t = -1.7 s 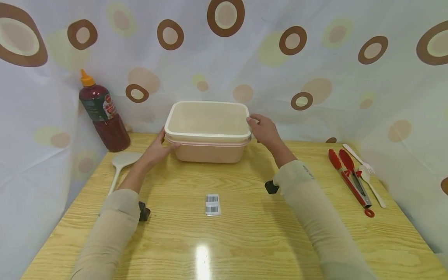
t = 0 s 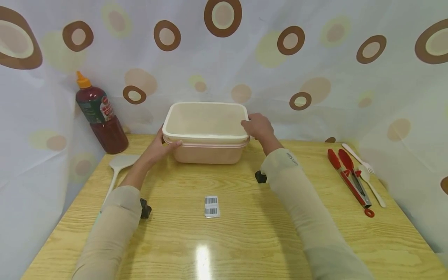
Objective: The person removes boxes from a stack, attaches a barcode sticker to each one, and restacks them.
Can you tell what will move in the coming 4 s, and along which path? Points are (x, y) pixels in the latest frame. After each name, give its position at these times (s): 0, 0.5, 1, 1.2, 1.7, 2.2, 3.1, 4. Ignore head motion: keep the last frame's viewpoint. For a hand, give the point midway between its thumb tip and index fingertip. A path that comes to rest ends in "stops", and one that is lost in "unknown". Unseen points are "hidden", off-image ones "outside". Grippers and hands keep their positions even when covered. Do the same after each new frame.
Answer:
cream plastic box: (206, 122) (206, 122) (205, 122) (206, 122) (205, 120) (205, 114) (226, 102) (270, 107)
right hand: (248, 123) (252, 123) (248, 122) (248, 122) (247, 117) (249, 105) (273, 88) (314, 94)

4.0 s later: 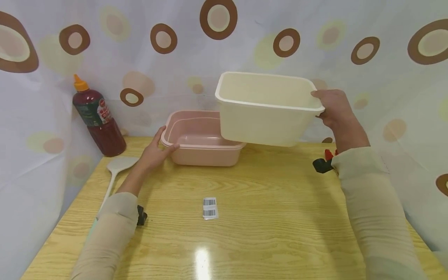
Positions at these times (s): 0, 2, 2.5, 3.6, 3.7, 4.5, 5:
cream plastic box: (267, 108) (294, 143) (292, 143) (291, 142) (290, 141) (286, 138) (285, 138)
right hand: (309, 95) (331, 130) (332, 133) (333, 137) (331, 138) (328, 133) (328, 133)

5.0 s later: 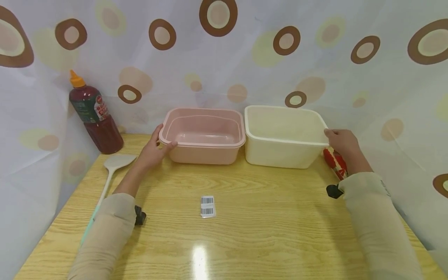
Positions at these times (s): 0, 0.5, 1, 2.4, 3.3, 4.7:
barcode sticker backing sheet: (208, 208) (208, 208) (208, 208) (209, 207) (226, 200) (227, 192)
small barcode sticker: (207, 201) (207, 201) (207, 201) (208, 200) (223, 194) (227, 185)
left hand: (176, 132) (169, 127) (198, 150) (220, 198) (236, 187) (229, 186)
right hand: (327, 132) (339, 124) (317, 130) (246, 185) (242, 190) (233, 186)

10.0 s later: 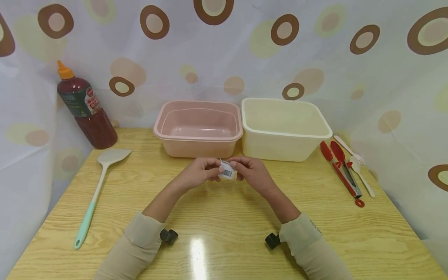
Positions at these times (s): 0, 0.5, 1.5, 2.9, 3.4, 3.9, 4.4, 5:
barcode sticker backing sheet: (227, 171) (228, 174) (226, 179) (226, 198) stops
small barcode sticker: (227, 163) (232, 163) (237, 160) (236, 158) (232, 159) (231, 158) (226, 157) (217, 154)
left hand: (230, 169) (231, 172) (227, 179) (221, 189) (229, 166) (230, 163) (225, 160) (218, 155)
right hand: (234, 162) (238, 160) (244, 156) (243, 158) (239, 157) (238, 155) (234, 153) (227, 155)

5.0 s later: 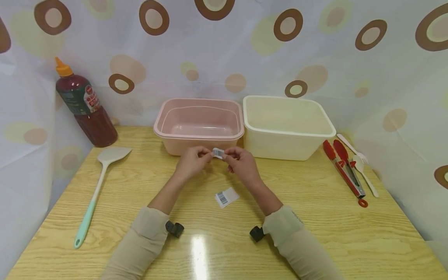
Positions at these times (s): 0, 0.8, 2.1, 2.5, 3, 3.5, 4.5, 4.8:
small barcode sticker: (218, 153) (212, 153) (210, 149) (210, 149) (212, 148) stops
right hand: (229, 154) (223, 154) (221, 150) stops

